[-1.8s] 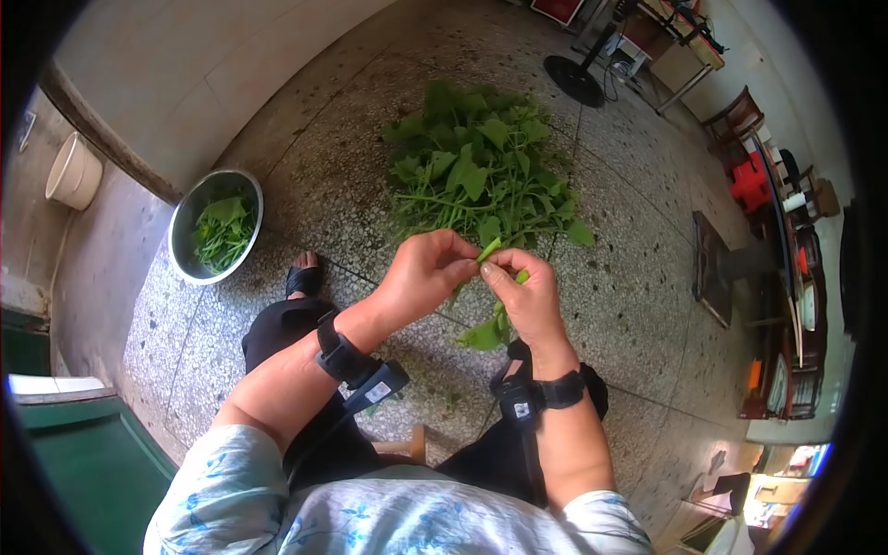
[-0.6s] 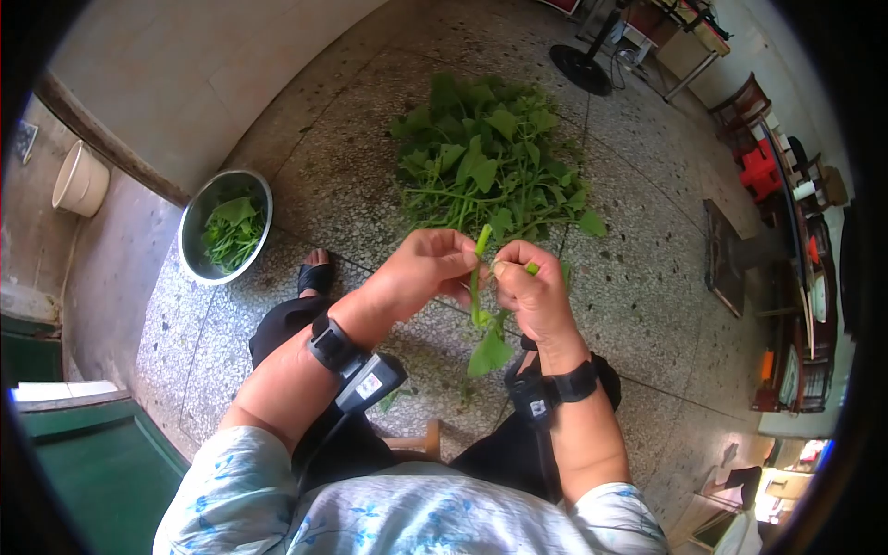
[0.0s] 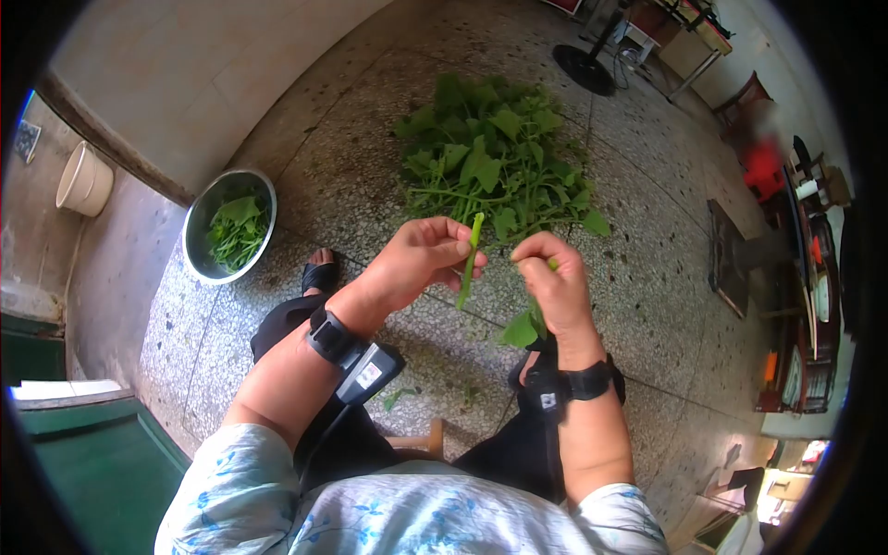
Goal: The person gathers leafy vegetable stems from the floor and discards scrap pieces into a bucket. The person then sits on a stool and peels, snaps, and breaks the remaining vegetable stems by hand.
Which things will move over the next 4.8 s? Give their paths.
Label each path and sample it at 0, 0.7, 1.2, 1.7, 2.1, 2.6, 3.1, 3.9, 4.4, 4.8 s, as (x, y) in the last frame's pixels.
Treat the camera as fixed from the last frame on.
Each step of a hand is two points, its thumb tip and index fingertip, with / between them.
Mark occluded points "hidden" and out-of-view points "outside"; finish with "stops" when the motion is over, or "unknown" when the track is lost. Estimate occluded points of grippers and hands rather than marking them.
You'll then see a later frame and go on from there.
bare green vegetable stem: (469, 259) (461, 308) (455, 295) (473, 272) (485, 274) (484, 280) (471, 258) (482, 259) (432, 239) (431, 263)
leafy vegetable shoot: (534, 314) (486, 361) (493, 343) (501, 327) (506, 328) (498, 331) (533, 320) (509, 335) (508, 317) (483, 324)
left hand: (468, 240)/(473, 243) (454, 307)/(454, 306) (453, 281)/(456, 283) (472, 280)/(468, 270) (485, 284)/(475, 277) (483, 270)/(482, 269) (463, 244)/(466, 245) (485, 265)/(480, 257) (429, 234)/(435, 227) (434, 262)/(431, 259)
right hand: (521, 261)/(515, 258) (467, 310)/(466, 311) (490, 292)/(490, 294) (489, 277)/(483, 276) (494, 277)/(491, 284) (505, 271)/(504, 274) (525, 264)/(521, 262) (485, 275)/(486, 277) (493, 261)/(488, 260) (450, 274)/(449, 271)

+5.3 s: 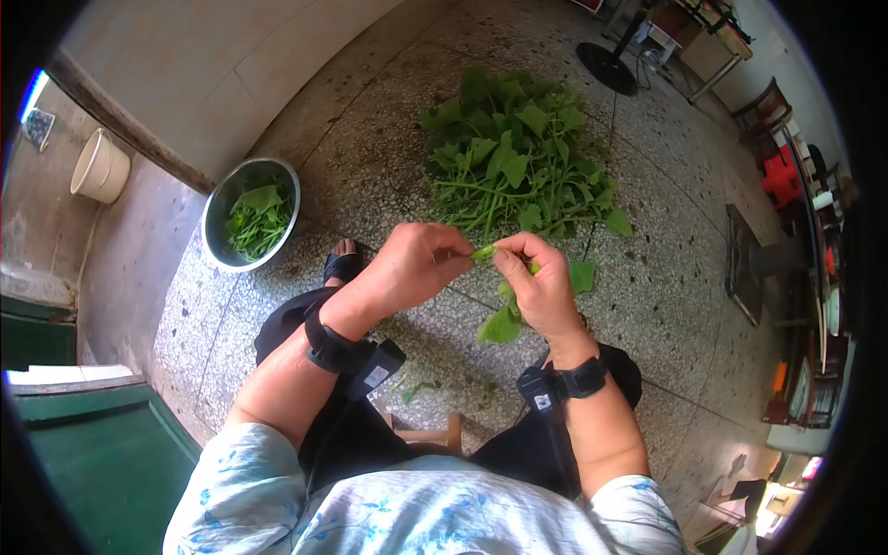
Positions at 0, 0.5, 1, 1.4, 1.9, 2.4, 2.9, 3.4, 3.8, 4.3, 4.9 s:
bare green vegetable stem: (481, 254) (462, 218) (492, 250) (470, 246) (471, 249) (474, 252) (475, 251) (455, 230) (266, 173) hidden hidden
leafy vegetable shoot: (509, 305) (514, 312) (499, 309) (513, 302) (490, 312) (522, 313) (513, 324) (514, 319) (523, 320) (523, 273) (506, 291)
left hand: (469, 264)/(470, 254) (457, 228)/(457, 198) (481, 261)/(470, 254) (460, 254)/(453, 250) (455, 258)/(450, 250) (452, 258)/(457, 245) (463, 261)/(464, 257) (445, 240)/(453, 239) (291, 173)/(310, 175) (519, 286)/(520, 263) (518, 263)/(502, 257)
right hand: (493, 260)/(494, 262) (510, 257)/(508, 260) (524, 237)/(520, 244) (538, 231)/(535, 234) (490, 258)/(488, 257) (506, 256)/(501, 253) (496, 256)/(492, 264) (510, 250)/(507, 256) (525, 248)/(523, 253) (565, 224)/(517, 221) (507, 280)/(514, 258)

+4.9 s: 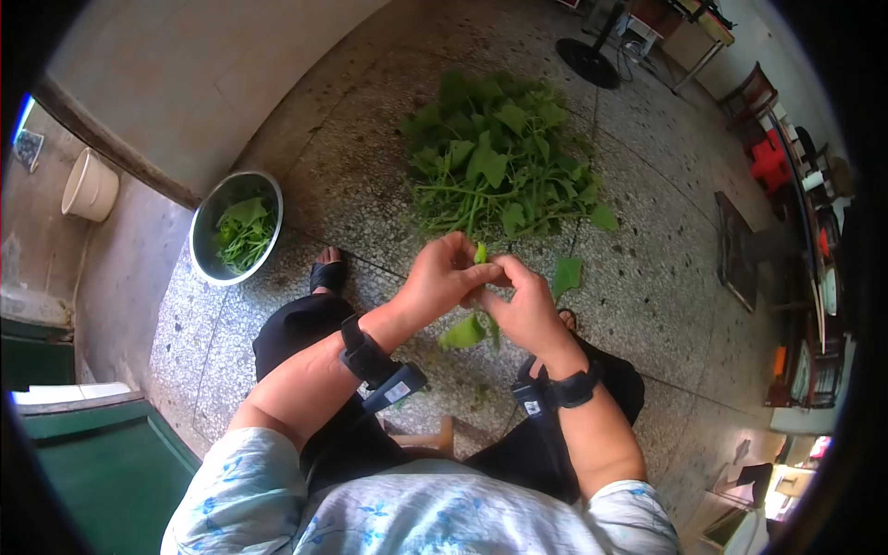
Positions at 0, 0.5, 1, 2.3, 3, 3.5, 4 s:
leafy vegetable shoot: (483, 298) (560, 298) (534, 292) (581, 298) (542, 295) (553, 299) (584, 297)
green leaf with stalk: hidden (403, 323) (386, 262) (388, 197) (502, 276) (485, 229) (419, 228)
left hand: (493, 270)/(478, 265) (450, 279)/(445, 271) (478, 282)/(487, 273) (391, 191)/(400, 181) (483, 281)/(500, 269) (443, 222)/(449, 218) (412, 204)/(421, 196)
right hand: (483, 288)/(489, 265) (547, 266)/(547, 266) (503, 284)/(499, 282) (576, 271)/(576, 267) (518, 280)/(516, 281) (538, 275)/(539, 275) (581, 264)/(580, 264)

